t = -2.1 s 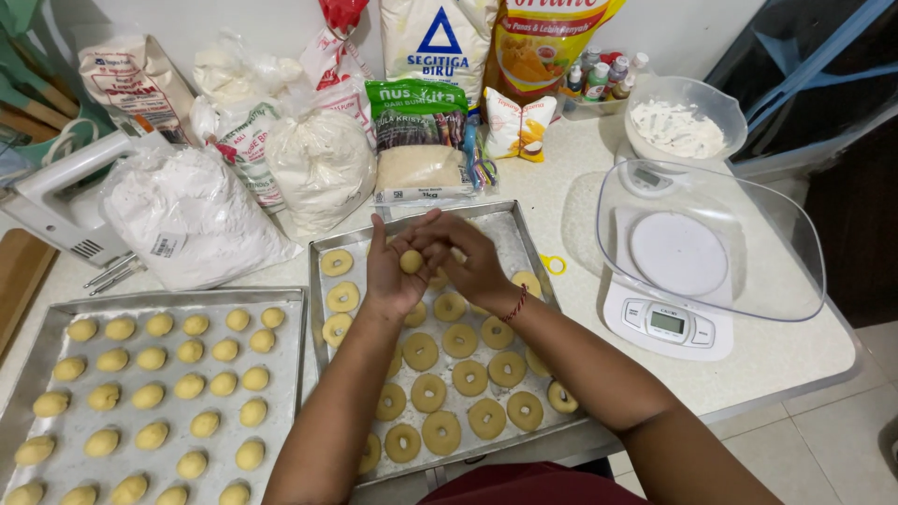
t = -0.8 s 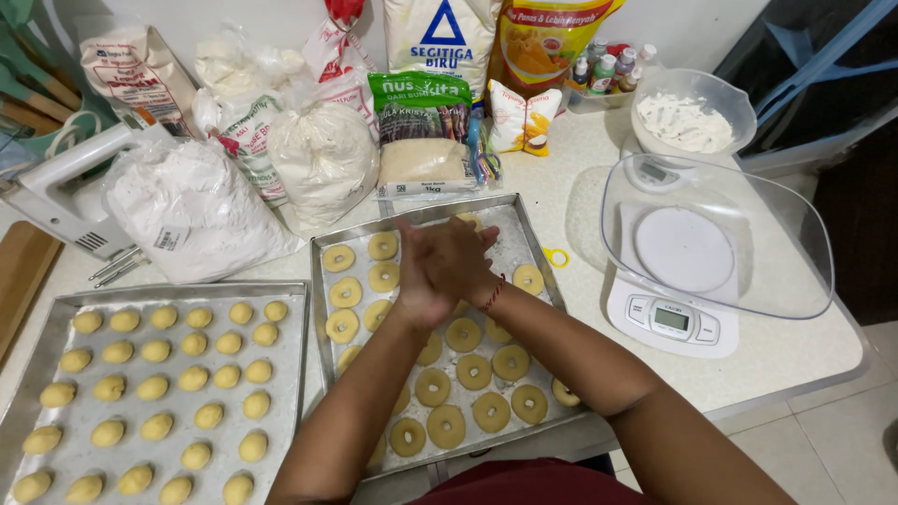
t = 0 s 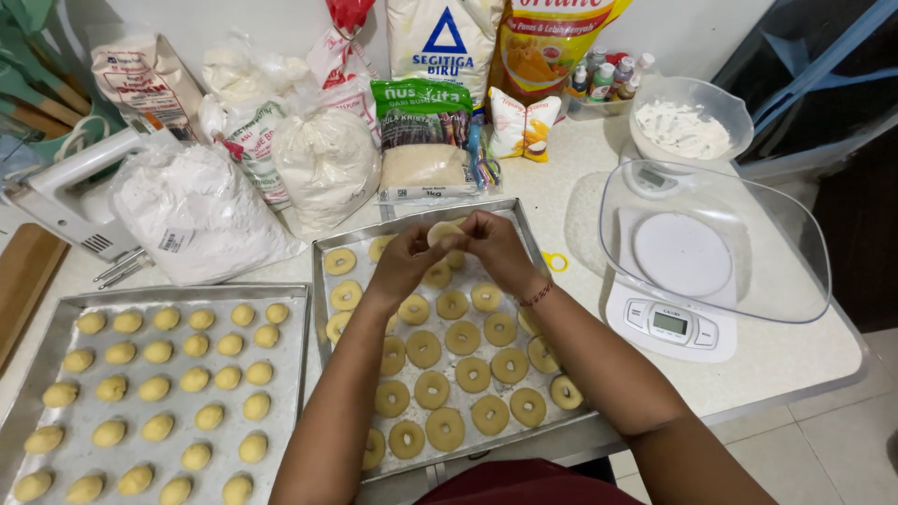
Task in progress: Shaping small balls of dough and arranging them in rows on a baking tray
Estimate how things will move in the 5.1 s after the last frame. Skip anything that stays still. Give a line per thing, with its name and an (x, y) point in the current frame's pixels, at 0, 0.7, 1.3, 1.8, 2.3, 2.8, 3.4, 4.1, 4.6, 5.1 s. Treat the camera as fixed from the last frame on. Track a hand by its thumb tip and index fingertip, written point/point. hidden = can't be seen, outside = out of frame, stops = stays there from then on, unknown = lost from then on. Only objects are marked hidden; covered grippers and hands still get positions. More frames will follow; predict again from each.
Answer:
left hand: (458, 243)/(449, 234) (452, 245)/(444, 244) (460, 250)/(453, 253) (452, 249)/(446, 251) (459, 254)/(454, 258) (457, 250)/(453, 255) (441, 236)/(436, 239) (450, 243)/(444, 245) stops

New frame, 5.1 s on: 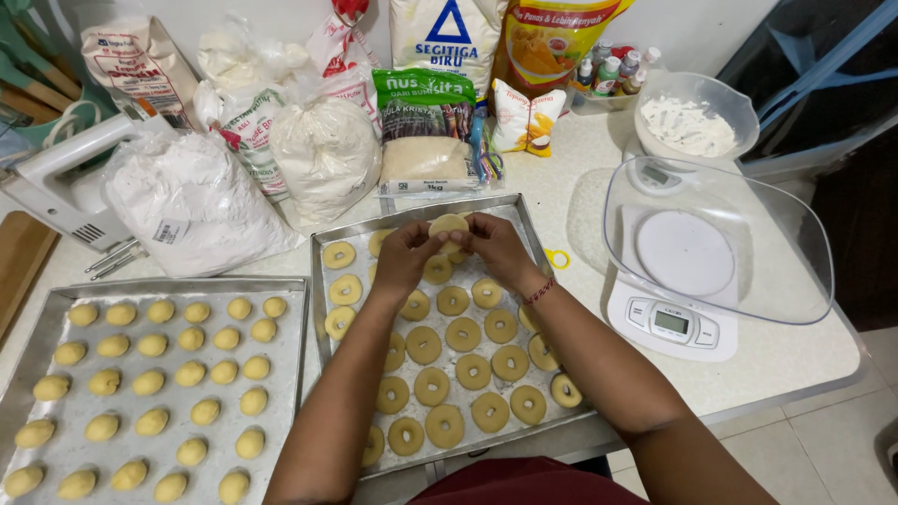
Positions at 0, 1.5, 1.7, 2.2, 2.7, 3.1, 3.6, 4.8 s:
dough piece shaped into a ring: (448, 230) (451, 233) (453, 237) (449, 237) (449, 241) (448, 239) (437, 245) (449, 234)
left hand: (448, 235)/(443, 234) (452, 234)/(447, 232) (453, 239)/(450, 241) (448, 233)/(443, 236) (447, 249)/(447, 247) (446, 239)/(448, 237) (438, 239)/(422, 209) (450, 241)/(444, 234)
right hand: (450, 235)/(452, 231) (452, 233)/(453, 230) (455, 232)/(457, 229) (451, 238)/(451, 239) (451, 238)/(446, 234) (452, 249)/(452, 244) (469, 212)/(445, 247) (455, 238)/(452, 228)

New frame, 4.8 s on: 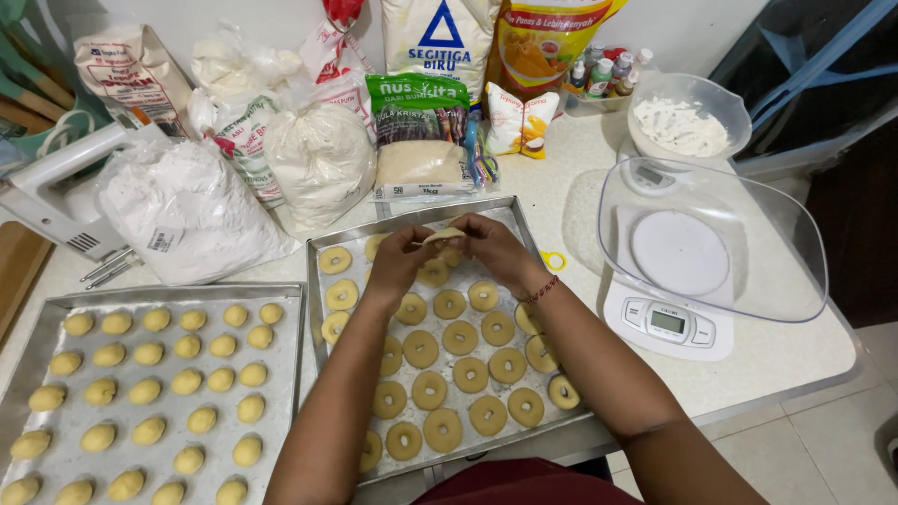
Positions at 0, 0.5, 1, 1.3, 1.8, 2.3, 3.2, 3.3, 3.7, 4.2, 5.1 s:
dough piece shaped into a ring: (443, 237) (443, 236) (443, 238) (448, 244) (454, 226) (482, 258) (479, 257) stops
left hand: (444, 244)/(438, 238) (432, 230)/(439, 236) (449, 245)/(423, 217) (452, 252)/(420, 214) (450, 249)/(417, 213) (454, 272)/(460, 244) (440, 241)/(430, 226) stops
right hand: (448, 241)/(445, 232) (452, 231)/(445, 226) (453, 225)/(450, 223) (446, 232)/(448, 236) (461, 224)/(461, 222) (485, 246)/(479, 244) (500, 283)/(488, 278) (500, 274)/(489, 266) (503, 277)/(491, 272) (471, 261)/(483, 257) (468, 265)/(483, 257)

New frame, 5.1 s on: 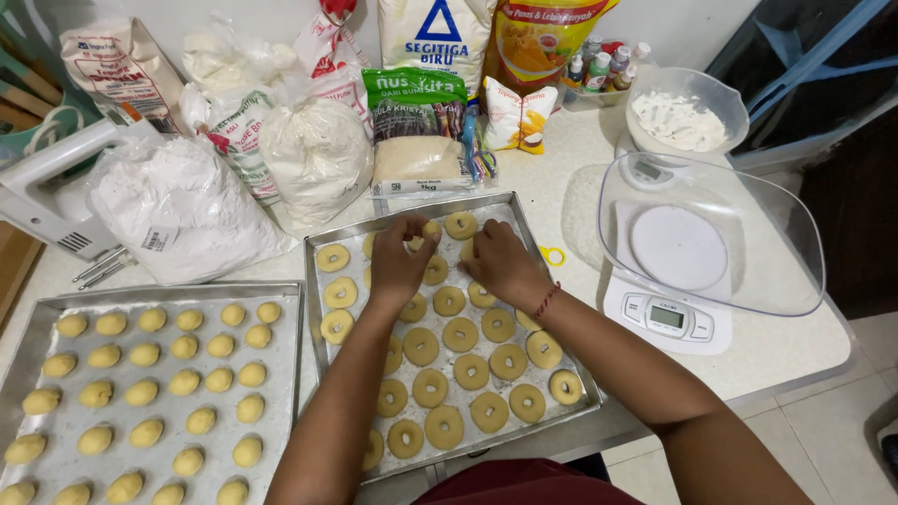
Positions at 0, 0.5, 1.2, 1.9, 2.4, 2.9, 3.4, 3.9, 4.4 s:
dough piece shaped into a ring: hidden hidden (431, 233) (427, 242) (421, 247) (415, 253) (409, 258) (433, 233) (432, 232)
left hand: (438, 236)/(427, 225) (437, 237)/(427, 224) (423, 223)/(430, 223) (402, 206)/(441, 238) (410, 239)/(471, 234) (415, 230)/(474, 230) (338, 213)/(416, 202) (434, 226)/(428, 240) (439, 234)/(428, 243)
right hand: (465, 264)/(480, 255) (465, 265)/(472, 252) (431, 243)/(419, 214) (426, 233)/(410, 215) (423, 252)/(427, 263) (439, 234)/(433, 257) (412, 261)/(404, 238) (435, 233)/(438, 231) (436, 231)/(438, 232)

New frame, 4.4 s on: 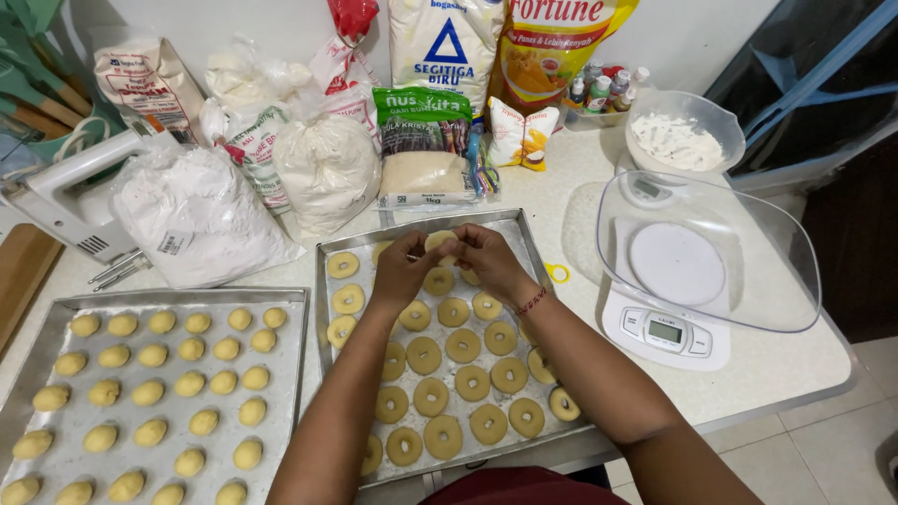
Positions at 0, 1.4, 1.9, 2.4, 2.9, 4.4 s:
dough piece shaped into a ring: (441, 245) (440, 250) (444, 252) (445, 251) (451, 263) (446, 249)

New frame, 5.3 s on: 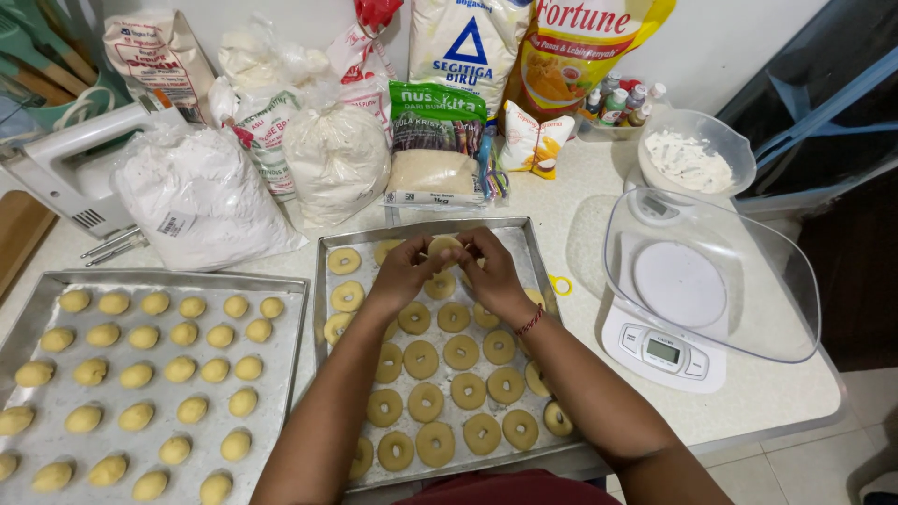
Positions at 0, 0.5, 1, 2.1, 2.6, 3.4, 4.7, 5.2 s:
dough piece shaped into a ring: (445, 251) (442, 252) (444, 252) (448, 251) (449, 256) (488, 237) (507, 250) (510, 248)
left hand: (452, 253)/(446, 256) (443, 250)/(441, 254) (445, 247)/(439, 250) (446, 254)/(436, 264) (449, 252)/(444, 254) (449, 250)/(439, 243) (423, 233)/(432, 233) (421, 233)/(430, 231)
right hand: (451, 247)/(455, 246) (450, 247)/(453, 252) (450, 247)/(455, 251) (453, 247)/(452, 244) (454, 244)/(456, 244) (495, 230)/(489, 222) (511, 261)/(507, 246) (526, 282)/(511, 259)

